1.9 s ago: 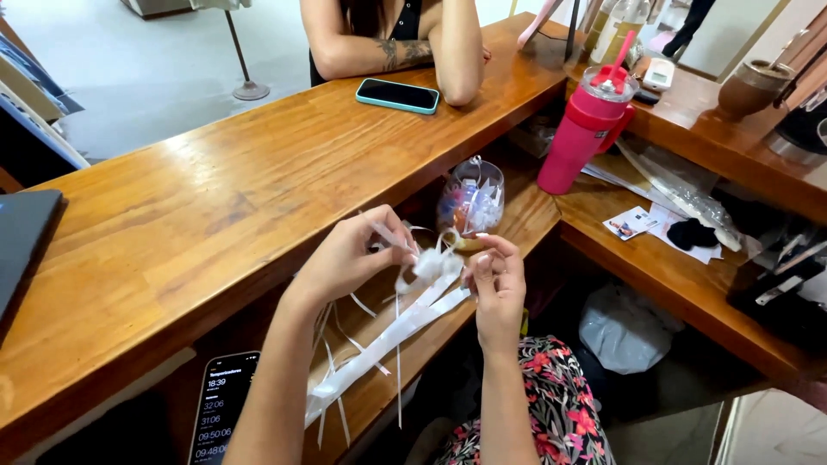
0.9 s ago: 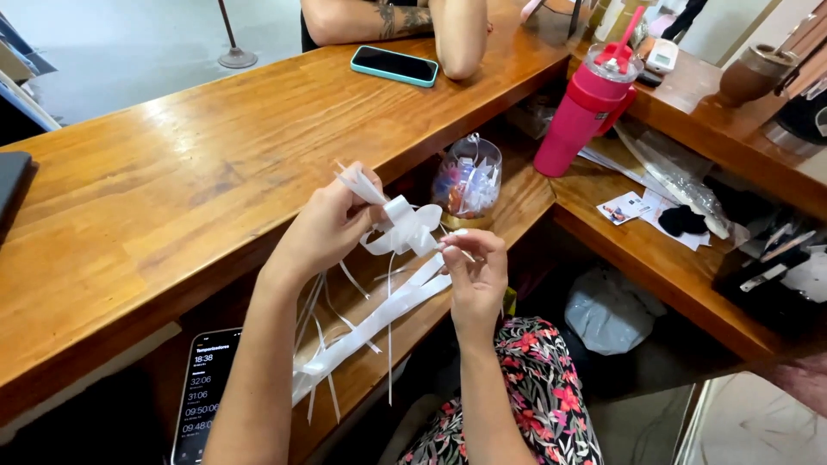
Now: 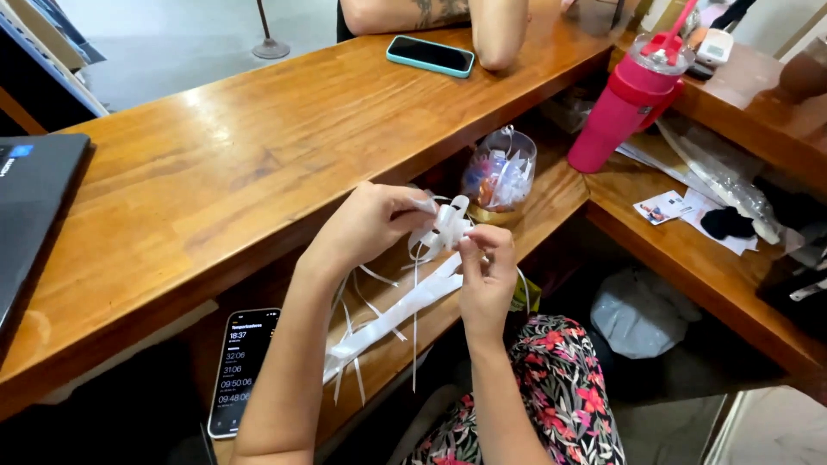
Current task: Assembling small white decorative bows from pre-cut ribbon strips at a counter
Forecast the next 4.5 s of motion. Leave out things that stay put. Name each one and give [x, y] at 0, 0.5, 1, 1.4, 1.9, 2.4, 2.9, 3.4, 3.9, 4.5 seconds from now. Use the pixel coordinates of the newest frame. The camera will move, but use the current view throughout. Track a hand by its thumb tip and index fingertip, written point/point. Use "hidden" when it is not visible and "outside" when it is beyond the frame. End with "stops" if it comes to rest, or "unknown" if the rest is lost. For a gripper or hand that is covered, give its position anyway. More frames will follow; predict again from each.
white ribbon pull bow: [445, 226] [457, 230] [470, 237] [454, 231] [447, 236] [452, 230] [424, 201] [403, 219] [407, 290] [407, 290]
white ribbon pull bow: hidden hidden hidden hidden hidden hidden [423, 200] [423, 200] [423, 200] [424, 216]
left hand: [432, 224]/[441, 216] [445, 229]/[446, 222] [457, 223]/[460, 221] [452, 216]/[451, 210] [438, 221]/[431, 223] [438, 228]/[435, 223] [379, 191]/[373, 193] [296, 225]/[281, 214] [287, 234]/[270, 206] [372, 243]/[376, 221]
right hand: [469, 237]/[471, 236] [472, 232]/[465, 241] [484, 230]/[471, 224] [462, 222]/[465, 217] [445, 225]/[451, 226] [442, 232]/[450, 218] [499, 221]/[489, 227] [547, 220]/[538, 230] [484, 225]/[492, 231] [430, 212]/[435, 211]

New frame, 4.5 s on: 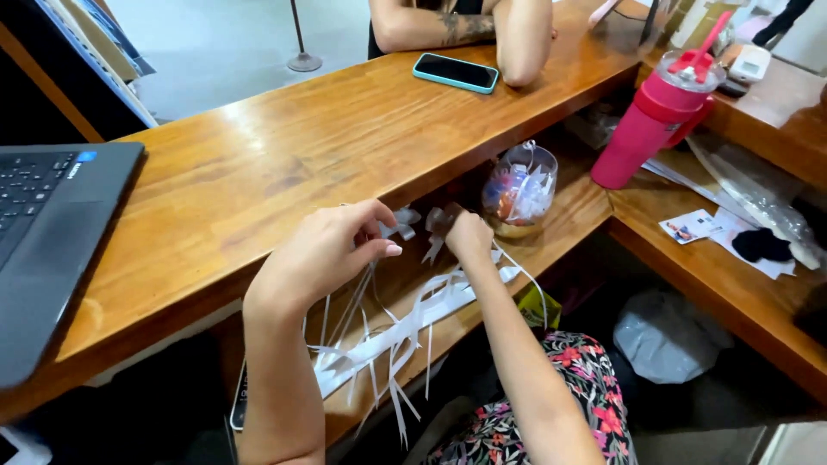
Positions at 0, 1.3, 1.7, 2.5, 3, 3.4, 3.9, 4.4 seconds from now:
white ribbon pull bow: [439, 226] [488, 264] [513, 277] [498, 242] [502, 246] [512, 249] [524, 249] [527, 245]
left hand: [387, 250]/[391, 229] [442, 252]/[448, 239] [467, 302]/[466, 282] [453, 295]/[446, 301] [450, 302]/[432, 284] [453, 306]/[437, 294] [460, 311]/[437, 296] [458, 314]/[438, 298]
right hand: [446, 222]/[451, 221] [493, 274]/[484, 263] [509, 300]/[468, 268] [517, 290]/[508, 285] [515, 294]/[520, 290] [498, 307]/[498, 299] [509, 312]/[514, 314] [501, 314]/[506, 308]

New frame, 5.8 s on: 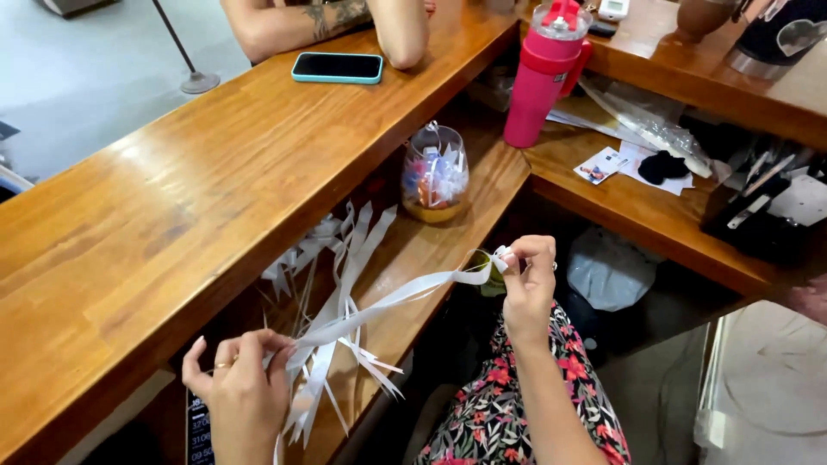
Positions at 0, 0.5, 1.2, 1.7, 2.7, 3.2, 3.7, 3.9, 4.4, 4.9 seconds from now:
white ribbon pull bow: [394, 297] [383, 288] [385, 259] [385, 259] hidden hidden hidden hidden hidden hidden
white ribbon pull bow: [323, 232] [323, 232] [323, 232] [326, 241] [362, 297] [367, 304] [370, 306] [370, 310] [372, 307] [370, 296]
left hand: [288, 344]/[278, 351] [305, 377]/[280, 342] [370, 338]/[356, 323] [373, 338]/[361, 320] [362, 323]/[361, 312] [360, 318]/[363, 312] [363, 321]/[369, 308] [360, 323]/[368, 312] [352, 322]/[354, 320] [290, 322]/[234, 319]
right hand: [509, 251]/[508, 259] [438, 237]/[439, 245] [362, 244]/[361, 250] [327, 243]/[334, 244] [385, 301]/[381, 298] [396, 301]/[388, 296] [387, 305]/[389, 300] [387, 306]/[388, 302] [403, 295]/[406, 296] [438, 270]/[438, 272]

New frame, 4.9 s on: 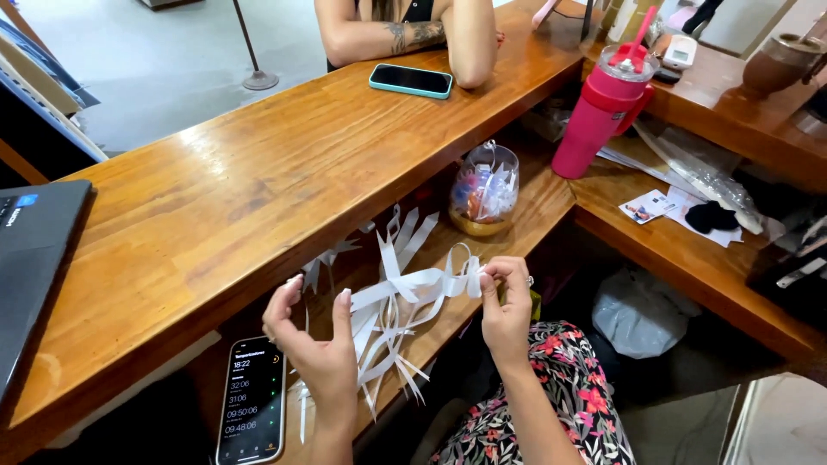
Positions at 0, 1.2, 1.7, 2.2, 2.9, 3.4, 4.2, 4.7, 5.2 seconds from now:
white ribbon pull bow: [420, 283] [452, 283] [459, 289] [414, 296] [404, 306] hidden hidden hidden hidden
white ribbon pull bow: hidden [370, 228] [370, 228] [370, 228] [370, 228] [376, 237] [386, 255] [418, 301] [439, 301]
left hand: [343, 294]/[296, 281] [390, 312]/[382, 313] [373, 327]/[359, 329] [370, 338]/[356, 328] [367, 284]/[371, 286] [335, 284]/[333, 289] [329, 285]/[330, 286] [417, 310]/[404, 292] [425, 309]/[414, 302]
right hand: [484, 272]/[483, 275] [545, 258]/[543, 261] [565, 255]/[562, 257] [473, 245]/[471, 234] [428, 280]/[435, 281] [372, 238]/[360, 230] [381, 264]/[386, 238] [424, 309]/[430, 272] [420, 324]/[430, 280]

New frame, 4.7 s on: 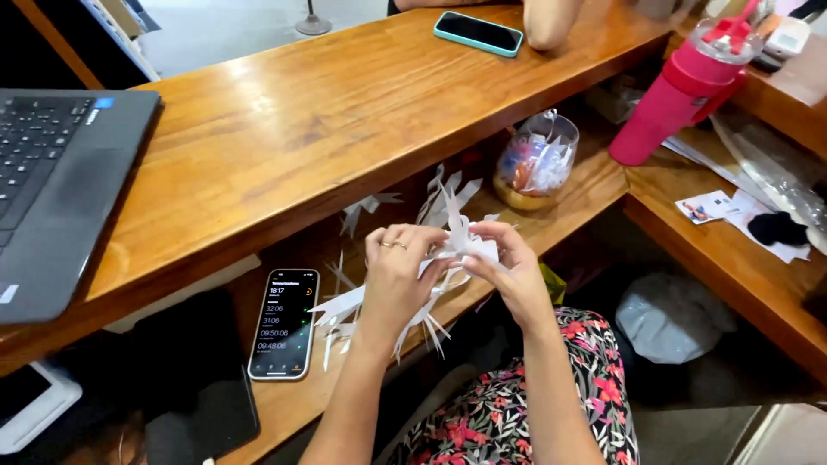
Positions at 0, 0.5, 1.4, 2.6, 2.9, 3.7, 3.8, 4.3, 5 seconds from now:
white ribbon pull bow: [465, 244] [489, 244] [495, 237] [477, 239] [481, 231] [456, 214] [427, 217] stops
left hand: [457, 258]/[448, 238] [467, 257]/[457, 249] [462, 258]/[469, 256] [440, 248]/[443, 252] [413, 239]/[411, 246] [416, 239]/[389, 223] [477, 280]/[455, 245] [439, 292]/[440, 233] [447, 286]/[437, 245]
right hand: [463, 260]/[474, 226] [458, 272]/[474, 232] [469, 259]/[483, 236] [499, 242]/[493, 244] [538, 231]/[529, 231] [517, 209]/[515, 214] [521, 208]/[520, 208] [481, 206]/[484, 203] [375, 204]/[391, 200]

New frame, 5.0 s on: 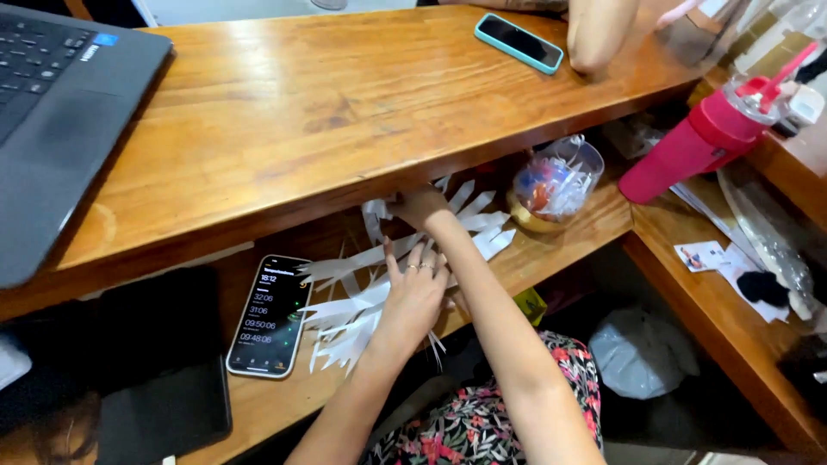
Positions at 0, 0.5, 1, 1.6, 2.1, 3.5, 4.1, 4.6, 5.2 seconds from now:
white ribbon pull bow: [379, 211] [498, 241] [494, 258] [451, 252] [477, 257] [475, 255] [479, 245] [462, 241] [508, 263]
left hand: [447, 304]/[444, 260] [474, 280]/[459, 256] [491, 264]/[476, 249] [433, 229]/[427, 222] [459, 256]/[449, 245] [469, 255]/[452, 252] [433, 245]/[405, 235] [390, 235]/[350, 222] [516, 292]/[497, 240]
right hand: [382, 206]/[397, 203] [509, 254]/[513, 234] [491, 272]/[497, 249] [481, 266]/[482, 260] [493, 266]/[486, 260] [482, 264]/[480, 257] [507, 259]/[499, 260] [560, 260]/[549, 258] [543, 268]/[535, 266]

